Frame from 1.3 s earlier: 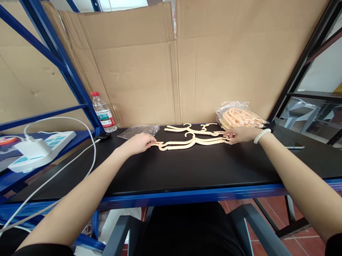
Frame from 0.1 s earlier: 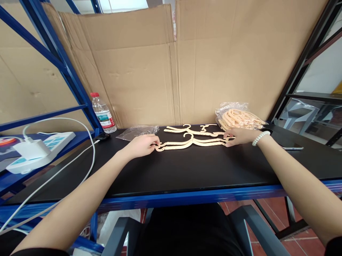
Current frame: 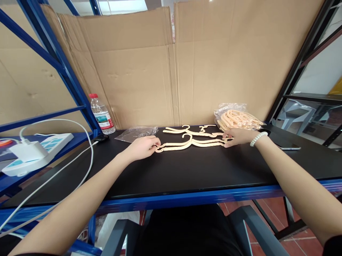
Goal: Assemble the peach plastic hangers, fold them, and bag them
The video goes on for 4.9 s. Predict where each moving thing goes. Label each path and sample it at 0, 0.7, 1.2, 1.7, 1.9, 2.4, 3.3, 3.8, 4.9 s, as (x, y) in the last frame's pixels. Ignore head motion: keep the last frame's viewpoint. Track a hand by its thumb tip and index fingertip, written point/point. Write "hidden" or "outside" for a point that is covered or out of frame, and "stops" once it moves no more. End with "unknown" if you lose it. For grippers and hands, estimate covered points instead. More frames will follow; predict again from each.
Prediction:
peach plastic folding hanger: (188, 134) (188, 134) (188, 134) (188, 134) (188, 134) (188, 133) (196, 118) (198, 131) (196, 131)
peach hanger end piece: (208, 126) (207, 126) (205, 126) (196, 121) (184, 129) (167, 127) (143, 132) (148, 133) (153, 135)
left hand: (154, 146)/(159, 148) (161, 146)/(163, 149) (164, 147)/(165, 150) (174, 140)/(176, 140) (183, 132)/(185, 134) (174, 133)/(173, 133) (159, 135)/(157, 135) (161, 140)/(157, 142) (164, 144)/(160, 145)
right hand: (225, 146)/(224, 140) (213, 128)/(205, 126) (209, 127)/(204, 129) (201, 119)/(198, 122) (186, 124)/(184, 129) (199, 134)/(197, 133) (207, 130)/(203, 126) (207, 139)/(206, 140) (207, 138)/(205, 139)

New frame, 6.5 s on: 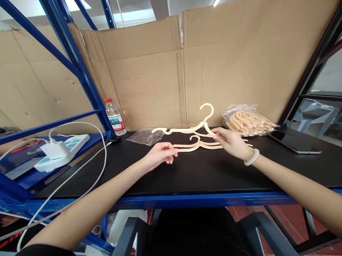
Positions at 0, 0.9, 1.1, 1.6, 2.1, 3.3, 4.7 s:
peach plastic folding hanger: (204, 124) (201, 142) stops
peach hanger end piece: (162, 131) hidden hidden hidden hidden hidden (159, 147)
left hand: (178, 149)/(173, 154) (175, 154)/(176, 155) (173, 153)/(177, 152) (173, 152)/(177, 151) (173, 153)/(178, 152) (173, 151)/(178, 144) (182, 164)/(185, 168)
right hand: (213, 136)/(210, 135) (215, 150)/(214, 152) (215, 150)/(214, 150) (223, 147)/(221, 146) (225, 144)/(224, 145) (226, 139)/(225, 139) (215, 132)/(212, 132)

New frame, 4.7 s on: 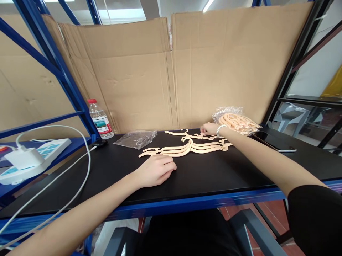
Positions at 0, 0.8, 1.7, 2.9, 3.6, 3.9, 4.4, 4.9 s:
peach plastic folding hanger: (185, 134) (185, 134) (184, 117) (194, 142) (190, 144) (191, 140) (194, 133) (190, 144)
peach hanger end piece: (201, 134) (171, 128) (143, 133) (150, 143) (144, 145) (142, 145) (141, 149) (149, 156)
left hand: (172, 168)/(175, 172) (179, 138)/(178, 140) (155, 142)/(155, 138) (159, 153)/(159, 151) (159, 155)/(153, 154) (159, 154)/(153, 154) (159, 150)/(156, 151) (172, 189)/(177, 191)
right hand: (206, 134)/(203, 134) (186, 126)/(178, 122) (200, 124)/(194, 120) (204, 146)/(202, 148) (202, 149)/(197, 150) (201, 148)/(196, 148) (201, 142)/(200, 142) (201, 150)/(200, 153)

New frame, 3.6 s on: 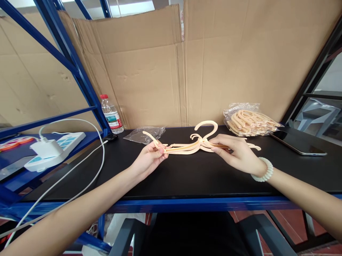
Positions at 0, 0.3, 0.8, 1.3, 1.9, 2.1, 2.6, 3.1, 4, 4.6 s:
peach plastic folding hanger: (201, 141) (203, 137) (205, 129) (200, 141) (200, 148) (199, 148) (197, 142) (198, 141) (193, 136) (193, 135)
peach plastic folding hanger: (200, 148) (200, 148) (200, 148) (200, 148) (200, 145) (200, 144) (197, 139) (198, 138) (193, 133) (193, 132)
peach plastic folding hanger: (200, 145) (200, 145) (200, 145) (200, 145) (200, 142) (200, 141) (197, 136) (198, 135) (193, 131) (193, 129)
peach plastic folding hanger: (199, 142) (199, 142) (199, 142) (199, 142) (200, 140) (200, 139) (197, 134) (198, 133) (193, 130) (193, 128)
peach hanger end piece: (153, 140) (151, 140) (150, 144) (158, 152) (155, 154) (155, 153) (155, 150) (158, 147) (155, 142) (155, 140)
left hand: (168, 151)/(162, 150) (168, 150)/(162, 150) (168, 146)/(165, 147) (182, 187)/(187, 190) (188, 171)/(195, 157) (196, 161)/(196, 148) (199, 153)/(192, 140) (198, 151)/(191, 138) (193, 146)/(187, 134) (186, 146)/(192, 137)
right hand: (214, 148)/(209, 148) (213, 146)/(208, 146) (214, 140)/(211, 140) (213, 148)/(210, 151) (213, 151)/(209, 150) (205, 153)/(205, 141) (201, 146)/(203, 136) (201, 144)/(204, 135) (195, 139)/(198, 130) (199, 140)/(197, 132)

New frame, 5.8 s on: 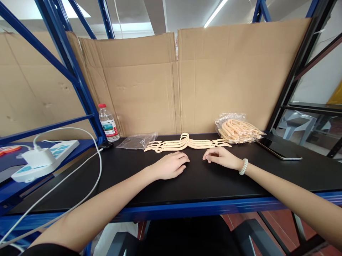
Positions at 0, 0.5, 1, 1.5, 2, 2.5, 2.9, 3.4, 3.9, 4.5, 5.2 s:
peach plastic folding hanger: (188, 145) (188, 145) (188, 146) (190, 149) (193, 147) (191, 142) (193, 138) (193, 143) (194, 161) (190, 156) (185, 163)
peach hanger end piece: (153, 149) (153, 149) (153, 149) (155, 141) (157, 132) (165, 129) (167, 134) (169, 141) hidden hidden hidden
left hand: (185, 167)/(190, 164) (185, 164)/(187, 160) (177, 157)/(176, 148) (174, 154)/(172, 153) (178, 150)/(177, 144) (177, 148)/(175, 147) (177, 149)/(180, 145) (178, 144)/(175, 144) (189, 153)/(187, 154) (189, 151)/(185, 150) (185, 155)/(186, 149)
right hand: (205, 158)/(204, 162) (209, 156)/(205, 156) (209, 152)/(205, 148) (211, 150)/(213, 152) (213, 145)/(214, 145) (214, 142)/(215, 142) (216, 140)/(218, 137) (215, 139)/(214, 136) (193, 144)/(189, 142) (191, 152)/(196, 149) (189, 159)/(185, 148)

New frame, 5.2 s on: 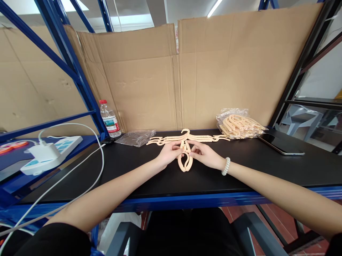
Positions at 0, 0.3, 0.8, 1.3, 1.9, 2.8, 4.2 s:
peach plastic folding hanger: (188, 139) (188, 139) (188, 139) (188, 139) (188, 139) (187, 140) (188, 127)
left hand: (185, 150)/(186, 144) (185, 152)/(186, 149) (184, 153)/(186, 154) (189, 155)/(188, 155) (165, 144)/(168, 144) (172, 149)/(175, 142) (172, 139)/(165, 132)
right hand: (189, 154)/(185, 143) (191, 155)/(186, 144) (195, 156)/(189, 156) (196, 153)/(191, 156) (217, 134)/(213, 134) (207, 142)/(207, 144) (210, 133)/(209, 135)

